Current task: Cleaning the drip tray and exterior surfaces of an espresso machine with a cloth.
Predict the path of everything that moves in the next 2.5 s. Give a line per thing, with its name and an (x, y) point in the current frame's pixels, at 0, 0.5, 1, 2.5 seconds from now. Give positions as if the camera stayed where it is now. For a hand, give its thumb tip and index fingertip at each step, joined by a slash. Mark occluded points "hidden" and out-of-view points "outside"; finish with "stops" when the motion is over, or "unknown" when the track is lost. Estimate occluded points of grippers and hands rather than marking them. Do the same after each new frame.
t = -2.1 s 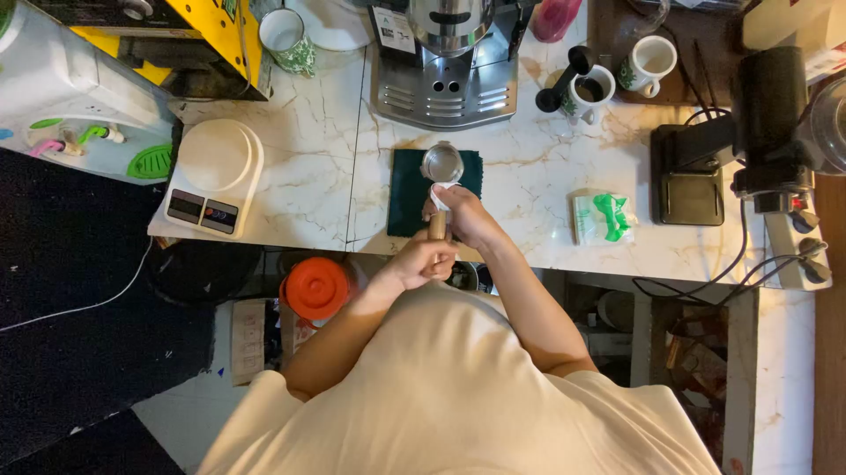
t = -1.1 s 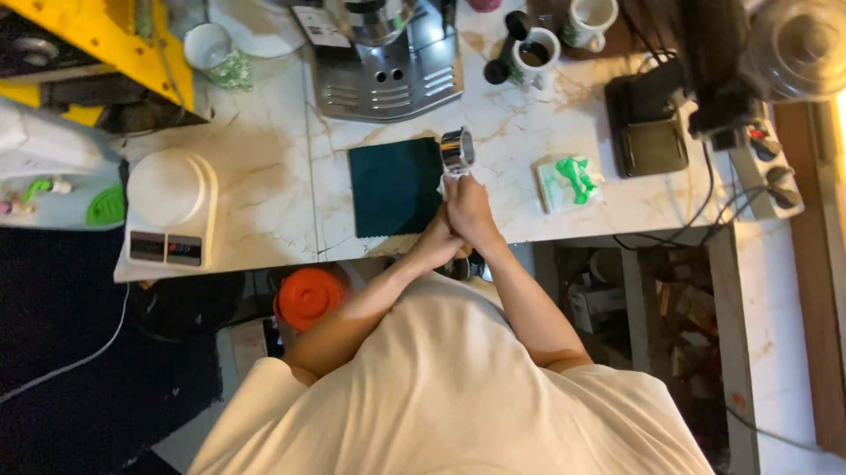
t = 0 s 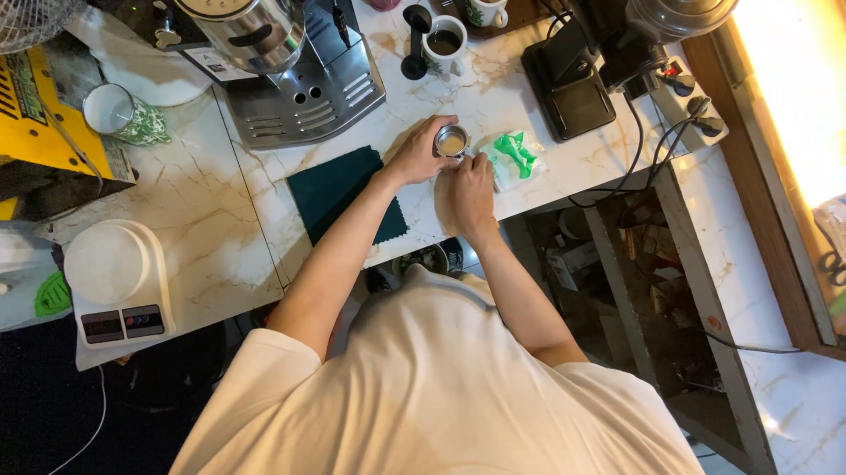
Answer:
portafilter with wooden handle: (455, 150) (453, 154) (454, 155) (431, 163)
dark green cloth: (341, 195) (341, 195) (341, 195) (360, 215)
crumpled white tissue: (468, 157) (465, 162) (459, 171) (462, 183)
left hand: (462, 168)/(456, 119) (455, 175)/(446, 111) (417, 180)/(398, 113) (296, 194)/(285, 199)
right hand: (460, 169)/(464, 171) (460, 174)/(467, 163) (452, 186)/(469, 161) (332, 205)/(322, 163)

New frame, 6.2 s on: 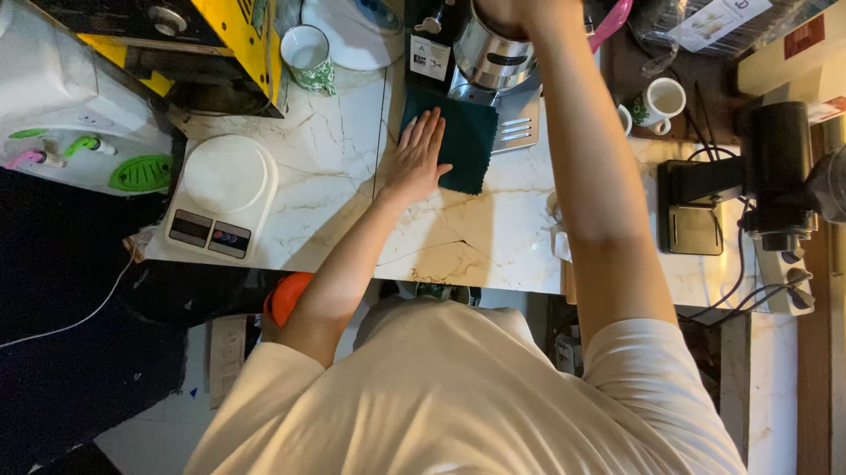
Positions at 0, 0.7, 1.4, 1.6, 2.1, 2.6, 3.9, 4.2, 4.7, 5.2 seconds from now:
dark green cloth: (449, 142) (446, 145) (447, 143) (450, 142) (452, 144) (450, 145) (451, 146) (447, 144) (435, 126) (439, 131)
left hand: (452, 164)/(443, 120) (449, 168)/(440, 123) (449, 169)/(441, 122) (450, 168)/(441, 121) (452, 167)/(443, 120) (452, 167)/(444, 121) (449, 167)/(442, 121) (446, 173)/(441, 127) (417, 157)/(430, 103) (423, 159)/(435, 110)

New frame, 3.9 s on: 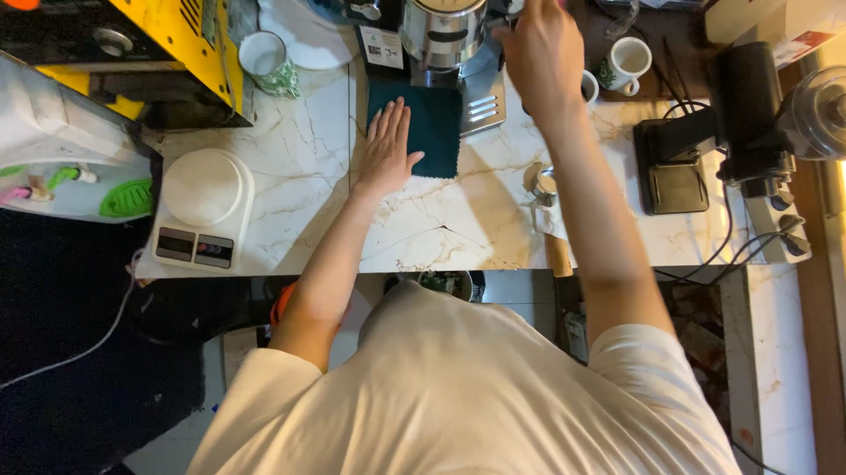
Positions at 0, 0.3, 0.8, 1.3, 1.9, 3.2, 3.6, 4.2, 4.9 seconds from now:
dark green cloth: (418, 131) (412, 129) (400, 112) (404, 117) (430, 105) (442, 125) (474, 106) (468, 101) (432, 134)
left hand: (419, 152)/(405, 107) (417, 159)/(405, 113) (388, 146)/(391, 90) (394, 147)/(397, 96) (434, 134)/(427, 86) (440, 156)/(437, 114) (467, 136)/(466, 92) (467, 159)/(463, 96) (427, 179)/(428, 123)
right hand: (501, 28)/(521, 6) (429, 141)/(429, 115) (386, 134)/(399, 93) (399, 135)/(408, 103) (431, 115)/(434, 81) (442, 140)/(448, 108) (470, 108)/(478, 80) (464, 105)/(472, 78) (434, 146)/(436, 117)

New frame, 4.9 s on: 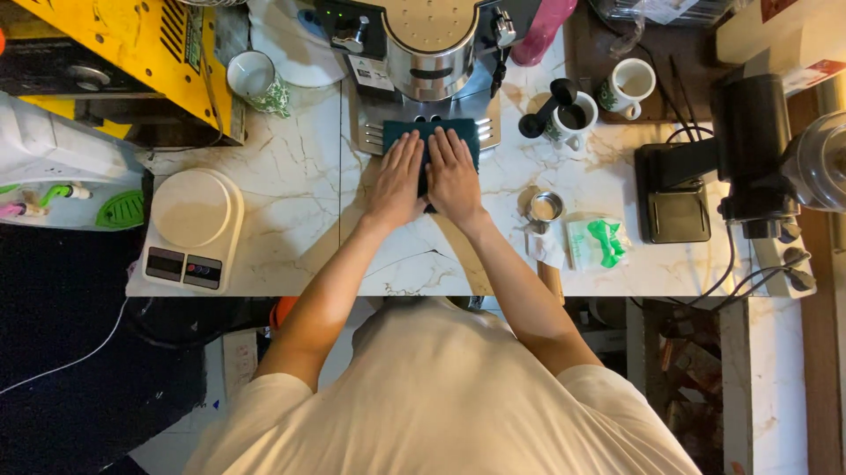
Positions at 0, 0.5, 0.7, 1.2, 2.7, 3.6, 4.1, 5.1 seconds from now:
dark green cloth: (427, 154) (415, 134) (413, 135) (422, 136) (419, 118) (417, 112) (418, 117) (398, 97)
left hand: (422, 199)/(422, 143) (406, 149)/(408, 115) (413, 150)/(405, 121) (405, 162)/(399, 133) (403, 93)/(397, 101) (405, 124)/(414, 101) (404, 138)/(416, 94) (406, 116)/(417, 84)
right hand: (428, 166)/(431, 137) (412, 131)/(414, 100) (414, 138)/(410, 107) (411, 131)/(427, 104) (410, 129)/(412, 100) (414, 125)/(415, 100) (418, 132)/(419, 118) (410, 105)/(409, 96)

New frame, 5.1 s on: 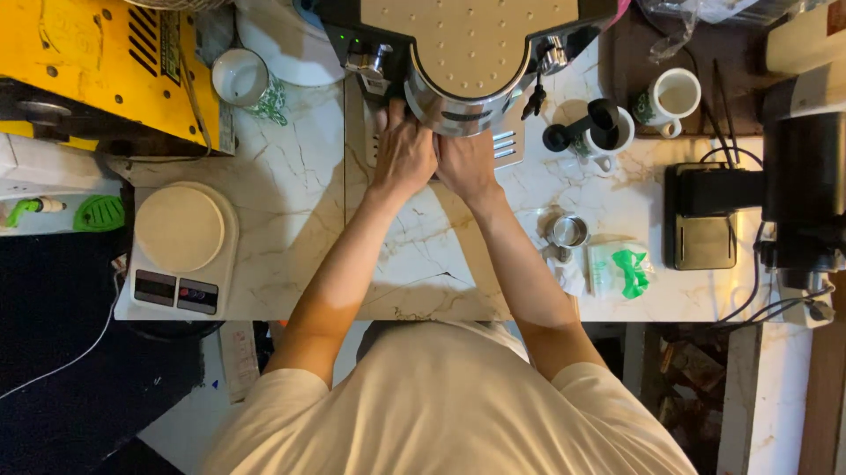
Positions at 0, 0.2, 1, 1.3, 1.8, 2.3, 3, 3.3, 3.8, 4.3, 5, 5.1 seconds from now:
dark green cloth: (416, 112) (414, 106) (424, 118) (421, 119) (434, 138) (443, 159) (418, 173) (389, 164) (466, 174) (387, 154) (398, 149) (398, 157)
left hand: (424, 133)/(441, 99) (425, 136)/(439, 108) (437, 131)/(439, 105) (437, 133)/(433, 128) (437, 132)/(431, 127) (432, 165)/(429, 143) (411, 187)/(411, 161) (384, 176)/(385, 142) (461, 191)/(459, 156) (387, 161)/(381, 130) (401, 155)/(393, 127) (400, 167)/(394, 138)
right hand: (431, 124)/(429, 110) (433, 128)/(435, 122) (442, 129)/(447, 126) (438, 131)/(445, 124) (436, 127)/(442, 115) (433, 168)/(442, 148) (410, 190)/(418, 157) (384, 178)/(390, 141) (452, 189)/(467, 149) (370, 175)/(388, 128) (385, 169)/(399, 127) (386, 180)/(400, 137)

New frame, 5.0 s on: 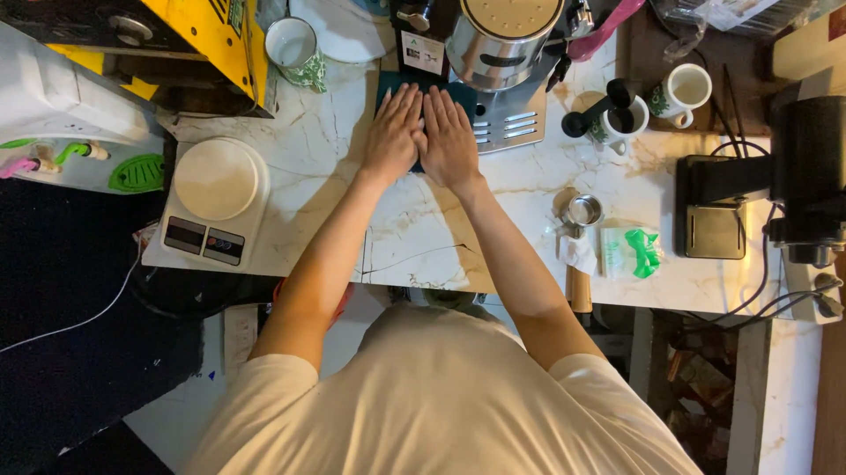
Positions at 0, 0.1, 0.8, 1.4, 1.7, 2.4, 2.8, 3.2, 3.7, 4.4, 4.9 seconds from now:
dark green cloth: (423, 116) (423, 122) (424, 129) (426, 121) (429, 145) (433, 134) stops
left hand: (426, 121)/(421, 94) (425, 131)/(421, 103) (425, 137)/(422, 110) (426, 124)/(423, 98) (426, 152)/(427, 124) (430, 126)/(426, 100) stops
right hand: (410, 133)/(425, 97) (410, 144)/(425, 106) (412, 149)/(426, 113) (415, 134)/(427, 101) (418, 163)/(431, 129) (550, 82)/(562, 106) (583, 24)/(603, 0) (604, 21)/(593, 47) (606, 20)/(586, 48) (608, 28)/(586, 57) (560, 72)/(549, 70)

